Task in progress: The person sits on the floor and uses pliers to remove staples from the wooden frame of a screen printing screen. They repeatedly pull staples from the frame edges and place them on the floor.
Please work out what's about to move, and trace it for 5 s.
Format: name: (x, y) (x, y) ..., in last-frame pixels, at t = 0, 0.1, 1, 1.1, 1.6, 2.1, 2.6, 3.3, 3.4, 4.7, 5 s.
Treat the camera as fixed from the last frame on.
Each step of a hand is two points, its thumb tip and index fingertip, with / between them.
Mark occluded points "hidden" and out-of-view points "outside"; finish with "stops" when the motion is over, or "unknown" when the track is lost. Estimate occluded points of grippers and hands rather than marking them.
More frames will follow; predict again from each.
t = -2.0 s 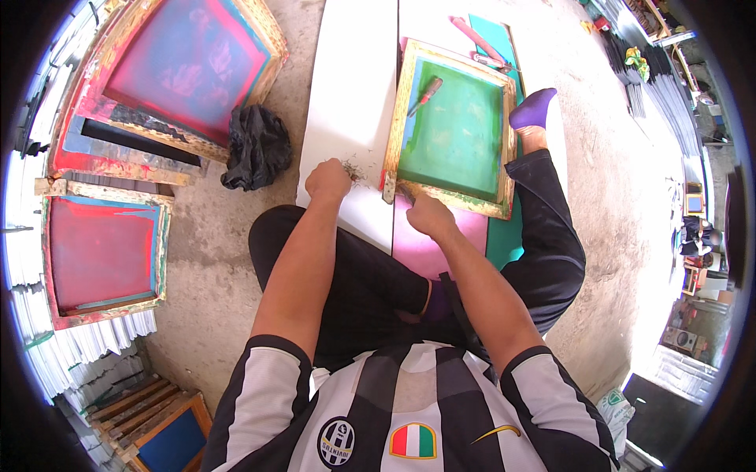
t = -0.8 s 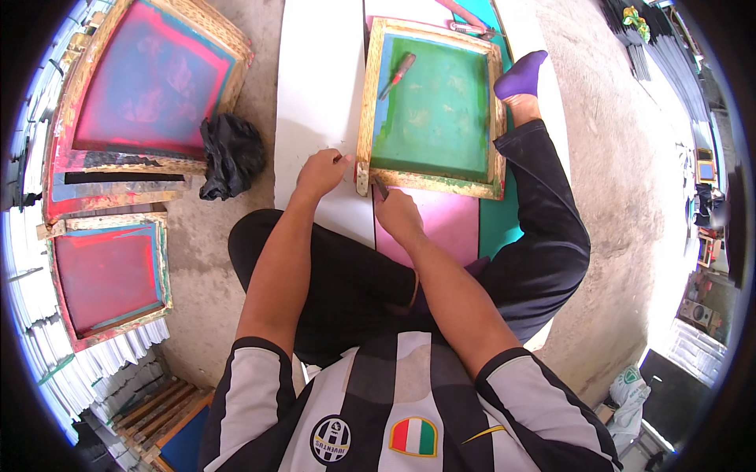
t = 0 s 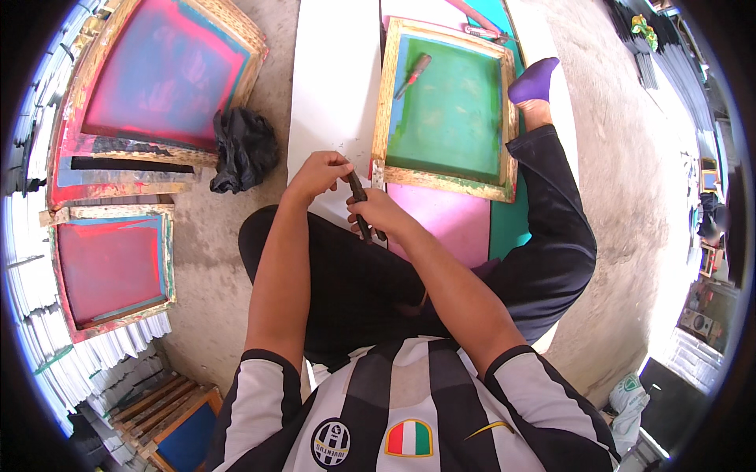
black-handled pliers: (360, 201) (365, 201) (416, 194) (415, 193) (411, 191) (407, 194) (383, 197) (408, 199) (408, 199) (399, 186) (396, 186)
left hand: (351, 165)/(348, 172) (350, 162)/(345, 170) (367, 156)/(356, 159) (368, 156)/(357, 159) (377, 170)/(366, 171) (382, 179)/(369, 179) (372, 163)/(367, 173) (356, 158)/(340, 164) (357, 158)/(341, 164) (373, 179)/(364, 181) (352, 168)/(340, 169)
right hand: (350, 208)/(349, 207) (356, 205)/(356, 206) (414, 203)/(421, 208) (413, 203)/(420, 207) (404, 197)/(415, 201) (402, 205)/(409, 206) (370, 207)/(376, 210) (399, 203)/(402, 210) (399, 202)/(403, 210) (399, 194)/(405, 203) (394, 191)/(404, 195)

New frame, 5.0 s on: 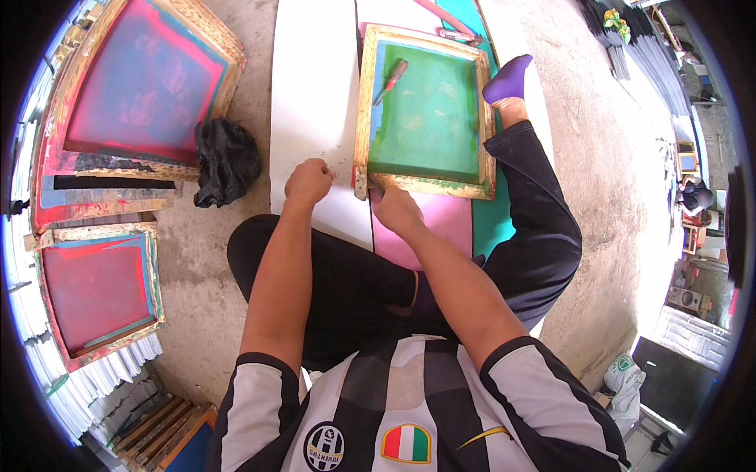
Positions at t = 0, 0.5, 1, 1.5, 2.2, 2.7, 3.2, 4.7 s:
black-handled pliers: (379, 191) (369, 202) (344, 205) (391, 199) (385, 192) (378, 191) (374, 197) (387, 193)
left hand: (334, 175)/(323, 177) (340, 170)/(332, 175) (332, 168)/(327, 180) (330, 159)/(315, 171) (339, 157)/(324, 167) stops
right hand: (378, 196)/(387, 200) (365, 212)/(369, 210) (331, 211)/(337, 217) (385, 204)/(392, 211) (387, 201)/(389, 210) (381, 201)/(387, 202) (380, 206)/(382, 203) (384, 200)/(386, 207)

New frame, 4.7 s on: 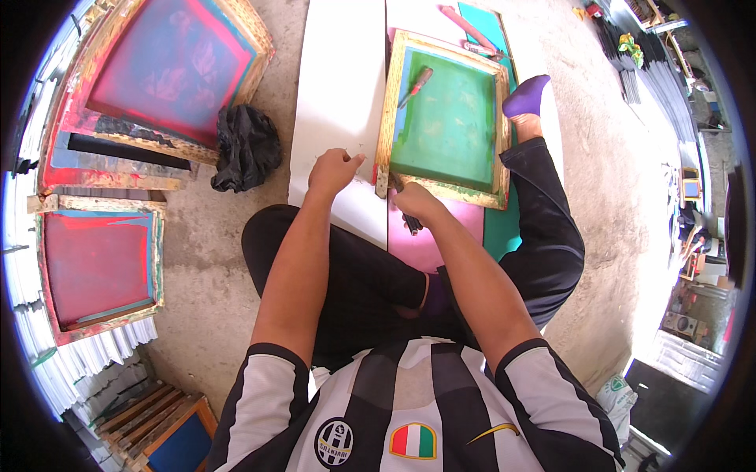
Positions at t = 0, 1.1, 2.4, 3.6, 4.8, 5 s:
black-handled pliers: (403, 195) (404, 195) (381, 208) (416, 194) (413, 201) (407, 204)
left hand: (362, 157)/(347, 166) (367, 156)/(349, 166) (369, 173)/(364, 179) (365, 154)/(348, 162) (380, 149)/(361, 158) (374, 151)/(357, 158)
right hand: (399, 202)/(400, 209) (399, 204)/(401, 206) (376, 227)/(375, 225) (411, 203)/(425, 210) (419, 214)/(415, 200) (409, 216)/(408, 200)

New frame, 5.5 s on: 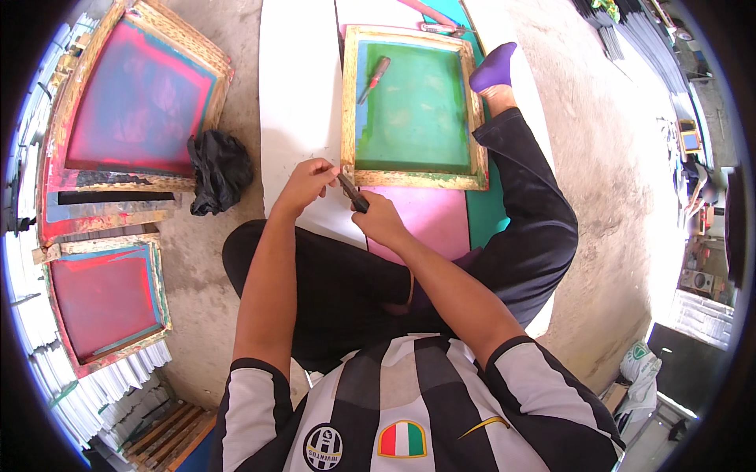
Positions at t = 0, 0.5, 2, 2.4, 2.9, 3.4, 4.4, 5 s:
black-handled pliers: (357, 198) (366, 206) (413, 186) hidden hidden hidden (399, 193) (405, 206)
left hand: (338, 168)/(336, 178) (308, 170)/(298, 175) (395, 217)/(374, 181) (406, 215)/(379, 183) (410, 214)/(383, 185) (412, 211)/(388, 191) (393, 208)/(379, 185) (372, 202)/(365, 173)
right hand: (356, 214)/(356, 207) (358, 216)/(360, 217) (415, 196)/(419, 190) (412, 180)/(412, 180) (408, 177)/(408, 175) (385, 181)/(391, 170) (399, 209)/(405, 208) (402, 216)/(417, 205)

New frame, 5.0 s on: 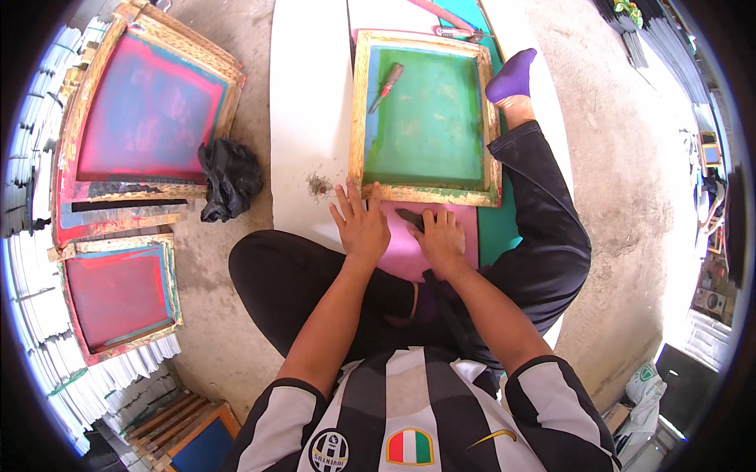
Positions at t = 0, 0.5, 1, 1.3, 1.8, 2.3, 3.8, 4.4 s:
red-handled screwdriver: (386, 87) (386, 87) (387, 103) (384, 206) (383, 209) (379, 207) (377, 208) (404, 205)
left hand: (382, 214)/(375, 184) (386, 223)/(370, 189) (382, 225)/(368, 190) (373, 222)/(368, 185) (368, 216)/(366, 184) (372, 215)/(368, 185) (373, 209)/(369, 183) (369, 204)/(370, 182)
right hand: (412, 228)/(428, 217) (392, 114)/(382, 97) (393, 112)/(394, 108) (388, 218)/(391, 214) (385, 220)/(389, 214) (380, 217)/(382, 217) (378, 211)/(382, 216) (417, 216)/(418, 211)

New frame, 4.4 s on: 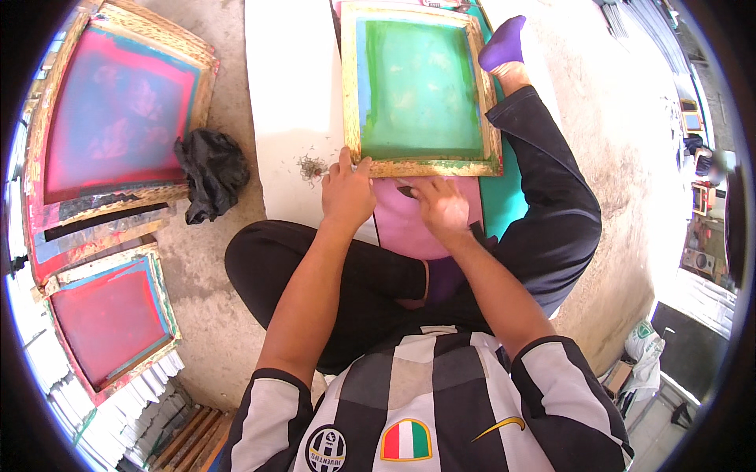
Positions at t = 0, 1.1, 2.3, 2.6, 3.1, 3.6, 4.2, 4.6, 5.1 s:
black-handled pliers: (410, 191) (419, 203) (397, 172) (408, 169) (394, 176) (393, 179) (395, 184) (366, 192) (373, 208)
red-handled screwdriver: (416, 181) (421, 97) stops
left hand: (368, 182)/(367, 159) (364, 179)/(363, 156) (375, 183)/(371, 165) (376, 184)/(373, 167) (375, 184)/(373, 167) (367, 182)/(373, 161) (366, 170)/(366, 158) (347, 167)/(343, 169) (314, 159)/(312, 167)
right hand: (419, 191)/(420, 185) (425, 211)/(430, 194) (419, 169)/(429, 170) (415, 171)/(426, 167) (414, 181)/(421, 187) (401, 186)/(409, 184) (395, 191)/(402, 189) (365, 202)/(374, 199) (363, 215)/(374, 210)

